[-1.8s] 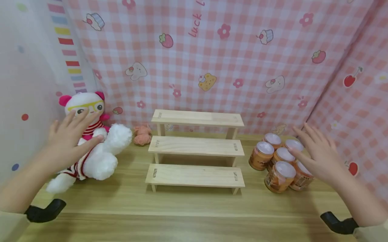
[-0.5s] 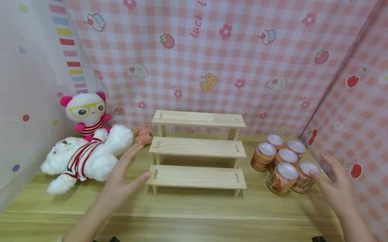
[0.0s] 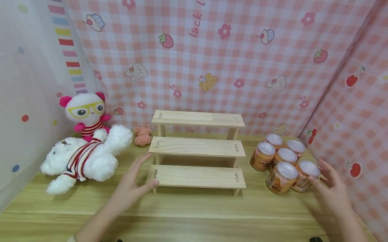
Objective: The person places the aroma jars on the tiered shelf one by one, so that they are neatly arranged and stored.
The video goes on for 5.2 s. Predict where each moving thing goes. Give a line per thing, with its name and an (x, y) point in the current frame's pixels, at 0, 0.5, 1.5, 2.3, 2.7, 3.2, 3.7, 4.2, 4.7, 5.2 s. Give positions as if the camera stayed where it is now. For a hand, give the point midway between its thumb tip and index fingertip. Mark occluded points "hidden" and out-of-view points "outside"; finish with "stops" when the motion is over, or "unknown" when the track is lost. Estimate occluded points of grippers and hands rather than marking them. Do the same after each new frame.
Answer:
orange aroma jar with white lid: (305, 176) (305, 176) (305, 177) (314, 173) (316, 169) (315, 158) (295, 146) (268, 137) (239, 131) (216, 124)
right hand: (309, 164) (304, 168) (302, 170) (311, 167) (314, 162) (313, 152) (294, 141) (268, 132) (241, 125) (217, 119)

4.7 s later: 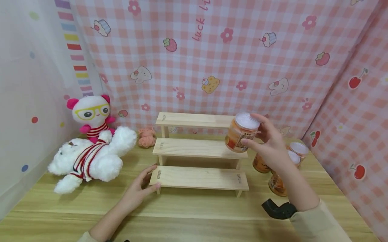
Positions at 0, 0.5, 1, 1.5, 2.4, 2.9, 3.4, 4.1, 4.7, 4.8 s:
orange aroma jar with white lid: (242, 132) (219, 125) (202, 115) (192, 107) (188, 107) stops
right hand: (243, 127) (220, 120) (202, 110) (192, 102) (188, 99) (186, 100) (189, 101) (205, 118) (222, 141) (225, 145)

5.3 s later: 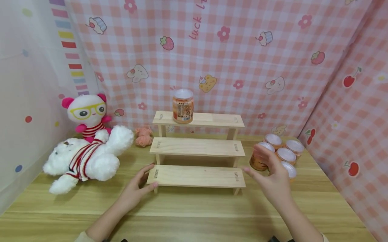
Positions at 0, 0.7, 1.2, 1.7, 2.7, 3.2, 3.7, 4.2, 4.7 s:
orange aroma jar with white lid: (285, 175) (285, 175) (285, 175) (285, 175) (281, 178) (281, 176) (279, 169) (275, 159) (261, 143)
right hand: (247, 156) (276, 165) (281, 168) (279, 171) (278, 170) (277, 169) (277, 163) (272, 152) (259, 138)

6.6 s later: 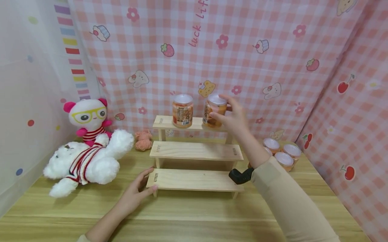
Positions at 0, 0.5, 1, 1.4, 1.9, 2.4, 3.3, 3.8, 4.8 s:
right hand: (213, 105) (211, 106) (210, 106) (217, 106) (236, 121) (258, 144) (281, 161) (280, 160) (277, 161)

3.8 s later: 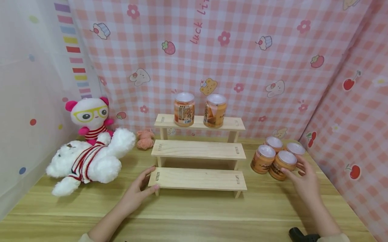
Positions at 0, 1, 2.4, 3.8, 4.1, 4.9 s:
orange aroma jar with white lid: (283, 165) (283, 166) (287, 158) (232, 142) (219, 139) (190, 137)
right hand: (283, 158) (280, 159) (285, 153) (232, 137) (220, 134) (191, 132)

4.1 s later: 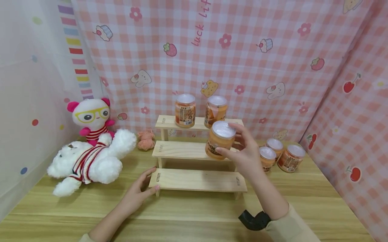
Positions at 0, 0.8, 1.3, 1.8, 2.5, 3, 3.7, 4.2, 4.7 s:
orange aroma jar with white lid: (220, 141) (191, 139) (185, 138) stops
right hand: (221, 136) (192, 133) (185, 133) (183, 132) (184, 133) (184, 133) (193, 137) (212, 142) (234, 145)

